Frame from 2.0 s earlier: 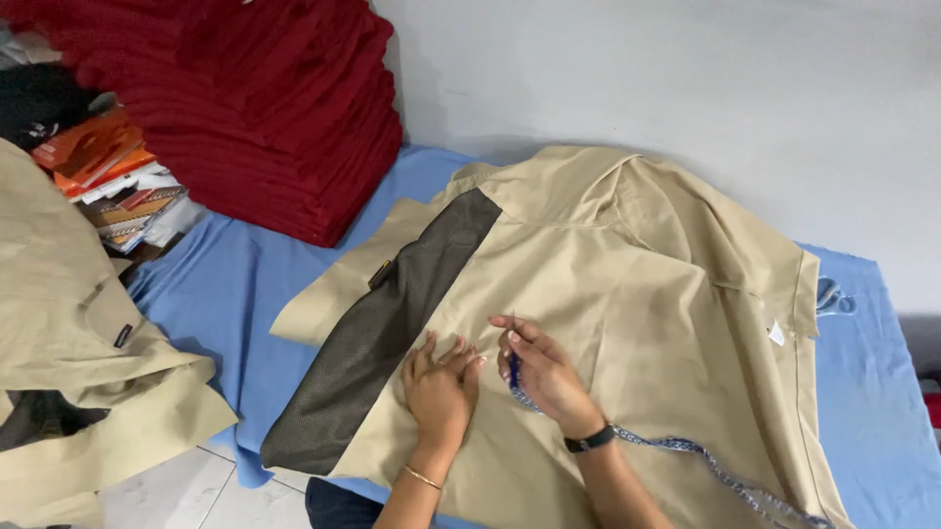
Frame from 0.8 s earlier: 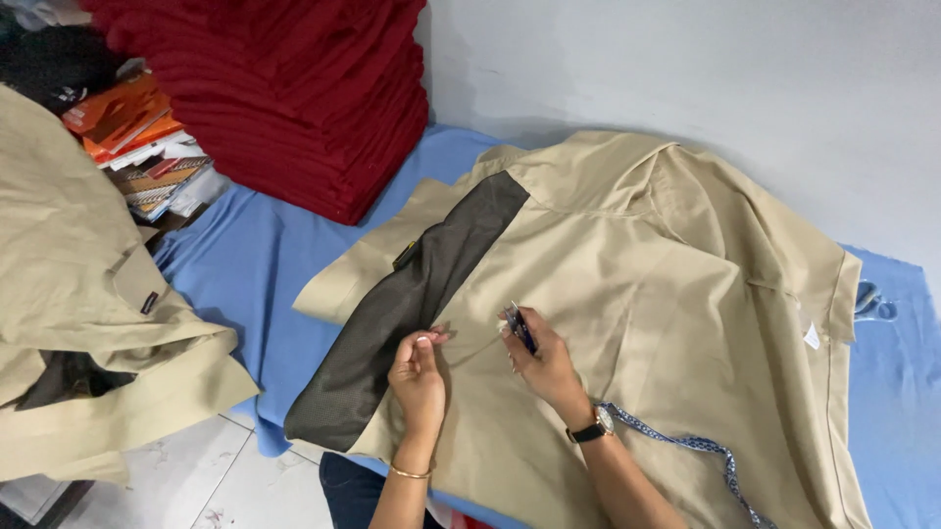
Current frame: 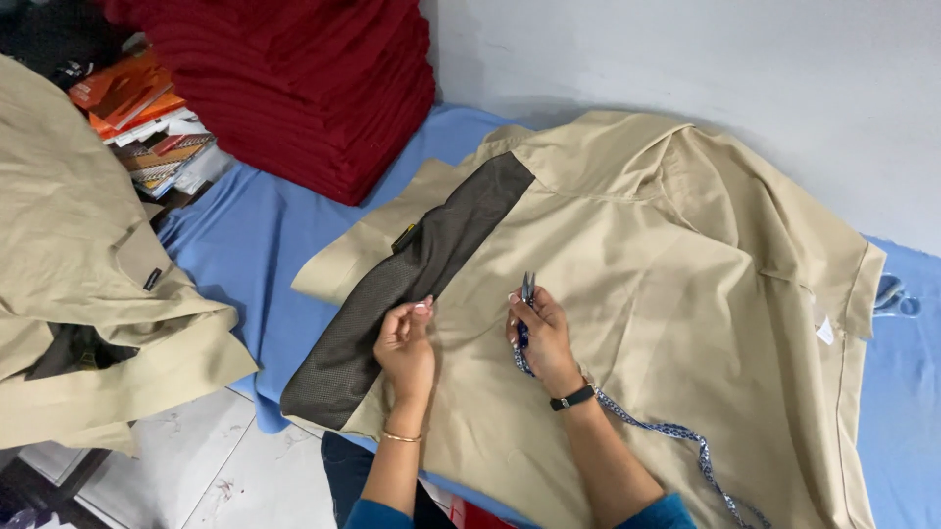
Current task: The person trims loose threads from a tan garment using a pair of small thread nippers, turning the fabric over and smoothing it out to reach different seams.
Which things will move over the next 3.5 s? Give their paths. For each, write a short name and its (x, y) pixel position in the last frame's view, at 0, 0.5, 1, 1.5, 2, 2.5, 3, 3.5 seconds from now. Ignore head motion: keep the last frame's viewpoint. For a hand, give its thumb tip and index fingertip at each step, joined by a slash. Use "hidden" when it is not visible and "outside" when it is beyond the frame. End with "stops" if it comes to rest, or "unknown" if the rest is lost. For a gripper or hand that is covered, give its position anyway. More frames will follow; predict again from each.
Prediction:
tan shirt with dark mesh lining: (610, 309) (612, 309) (608, 309) (604, 312) (595, 313) (590, 314) (596, 324) (594, 326)
black thread nippers with patterned lanyard: (528, 292) (529, 292) (482, 313) (466, 312) (619, 350) (653, 415) stops
left hand: (422, 307)/(423, 307) (468, 314)/(452, 292) (435, 308)/(435, 312) (441, 310)/(442, 316) (409, 297)/(421, 320) (531, 479)/(525, 437) (499, 472)/(504, 479) (330, 450)/(327, 435)
right hand: (512, 297)/(516, 301) (515, 296)/(517, 300) (475, 320)/(486, 314) (467, 322)/(476, 315) (606, 339)/(611, 363) (630, 409)/(646, 429) (636, 414)/(649, 432) (636, 408)/(643, 422)

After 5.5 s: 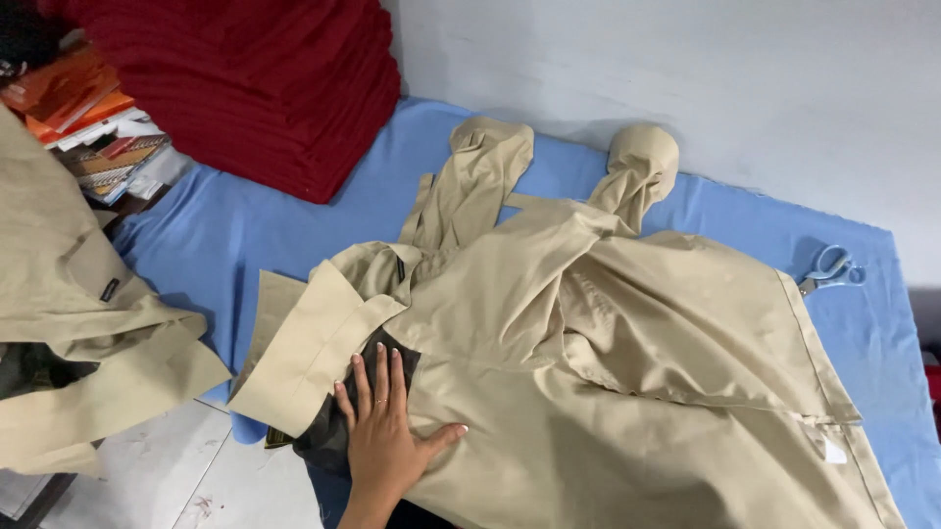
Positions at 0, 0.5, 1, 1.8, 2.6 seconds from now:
left hand: (464, 429)/(393, 353) (450, 422)/(388, 353) (427, 371)/(419, 369) (425, 383)/(425, 394) (435, 395)/(433, 405)

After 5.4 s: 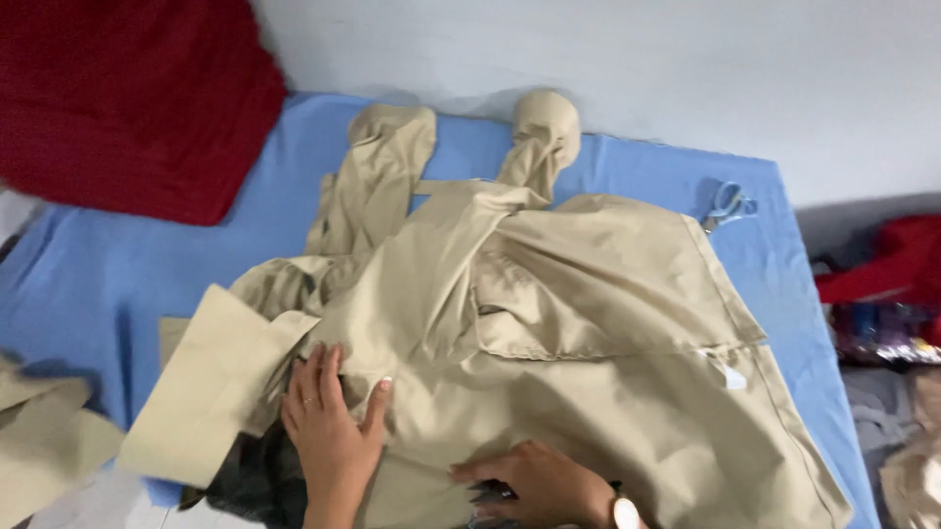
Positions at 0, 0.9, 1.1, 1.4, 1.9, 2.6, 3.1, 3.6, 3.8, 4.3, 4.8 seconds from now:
tan shirt with dark mesh lining: (493, 360) (482, 341) (483, 336) (488, 338) (498, 324) (579, 298) (577, 298) (584, 296) (575, 299) stops
black thread nippers with patterned lanyard: (493, 489) (783, 415) (785, 422) (801, 396) (781, 386) (796, 409) (774, 404) (786, 406) (785, 406) (778, 393) (754, 376)
left hand: (379, 387)/(339, 358) (440, 405)/(430, 368) (469, 434)/(441, 362) (394, 379)/(427, 363) (489, 335)/(489, 313) (755, 371)/(759, 371) (745, 350)/(748, 358) (775, 367)/(749, 345) (756, 361)/(753, 358) (738, 358)/(728, 364) (736, 360)/(729, 365)
right hand: (480, 508)/(456, 477) (751, 407)/(774, 431) (759, 422)/(779, 441) (770, 390)/(786, 388) (756, 374)/(756, 380) (774, 390)/(767, 389) (749, 389)/(761, 388) (765, 390)/(767, 389) (765, 389)/(767, 391) (766, 389)/(768, 391) (750, 379)/(760, 393)

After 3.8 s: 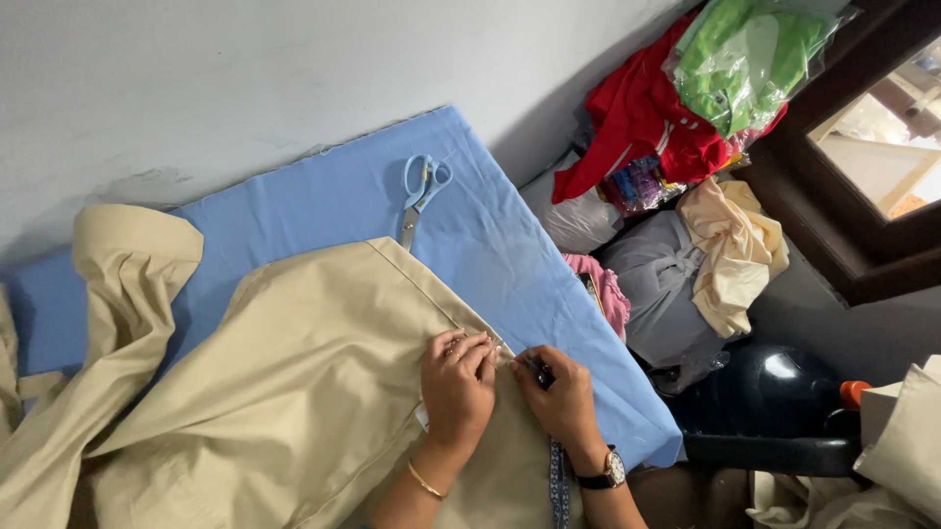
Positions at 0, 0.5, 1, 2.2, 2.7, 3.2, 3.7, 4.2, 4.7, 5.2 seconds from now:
black thread nippers with patterned lanyard: (538, 372) (524, 367) (498, 363) (494, 357) (494, 357) (494, 355) (526, 372) (519, 368) (495, 366) (494, 364)
left hand: (493, 347)/(491, 343) (479, 352)/(478, 359) (478, 355)/(476, 362) (475, 356)/(481, 363) (478, 355)/(480, 362) (476, 356)/(480, 362) (493, 357)/(479, 344) (476, 354)/(480, 358) (473, 352)/(474, 360) (476, 357)/(478, 367)
right hand: (516, 366)/(519, 366) (512, 371)/(517, 368) (495, 369)/(511, 375) (506, 367)/(510, 375) (496, 366)/(506, 366) (501, 364)/(510, 374) (518, 381)/(531, 368) (513, 377)/(527, 369) (495, 378)/(501, 361) (496, 372)/(499, 360)

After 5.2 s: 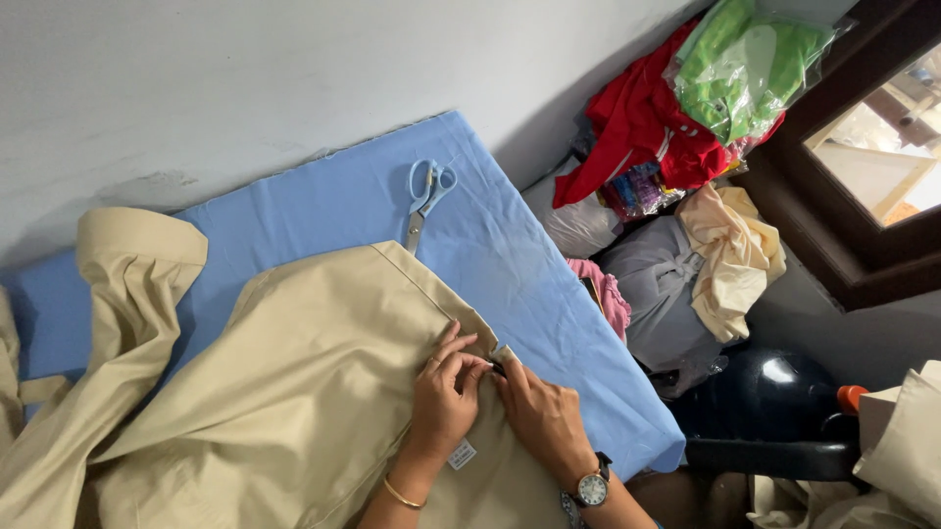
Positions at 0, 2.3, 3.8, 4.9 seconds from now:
tan shirt with dark mesh lining: (265, 423) outside outside outside
black thread nippers with patterned lanyard: (497, 369) (292, 508) (295, 524) outside
left hand: (480, 361)/(482, 371) outside outside outside
right hand: (500, 377)/(503, 365) outside/(292, 499) outside/(296, 515) outside

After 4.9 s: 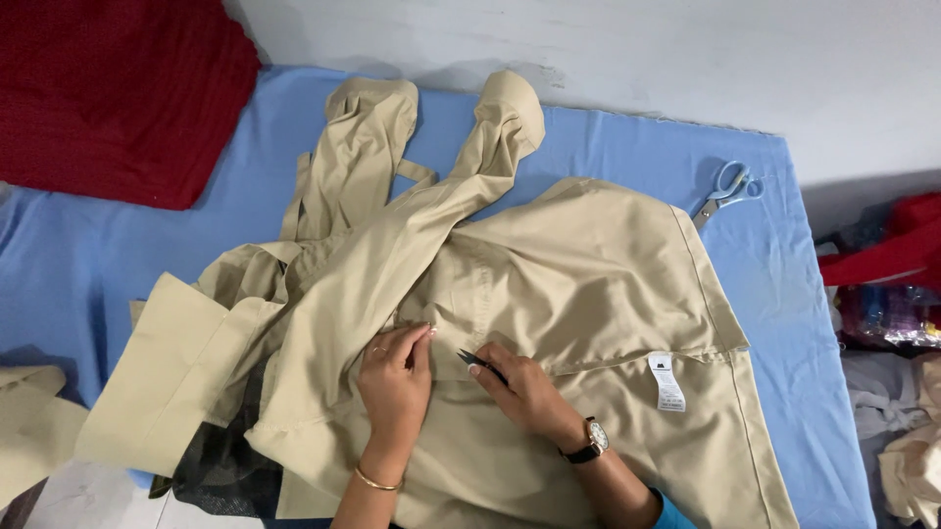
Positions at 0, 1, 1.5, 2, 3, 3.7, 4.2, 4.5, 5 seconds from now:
black thread nippers with patterned lanyard: (482, 366) (558, 324) (557, 374) (552, 374) (425, 383) (443, 382) (449, 348) stops
right hand: (474, 368)/(483, 377) (554, 332)/(541, 328) (536, 380)/(541, 363) (530, 379)/(534, 366) (420, 392)/(437, 384) (429, 390)/(427, 384) (446, 354)/(460, 376) stops

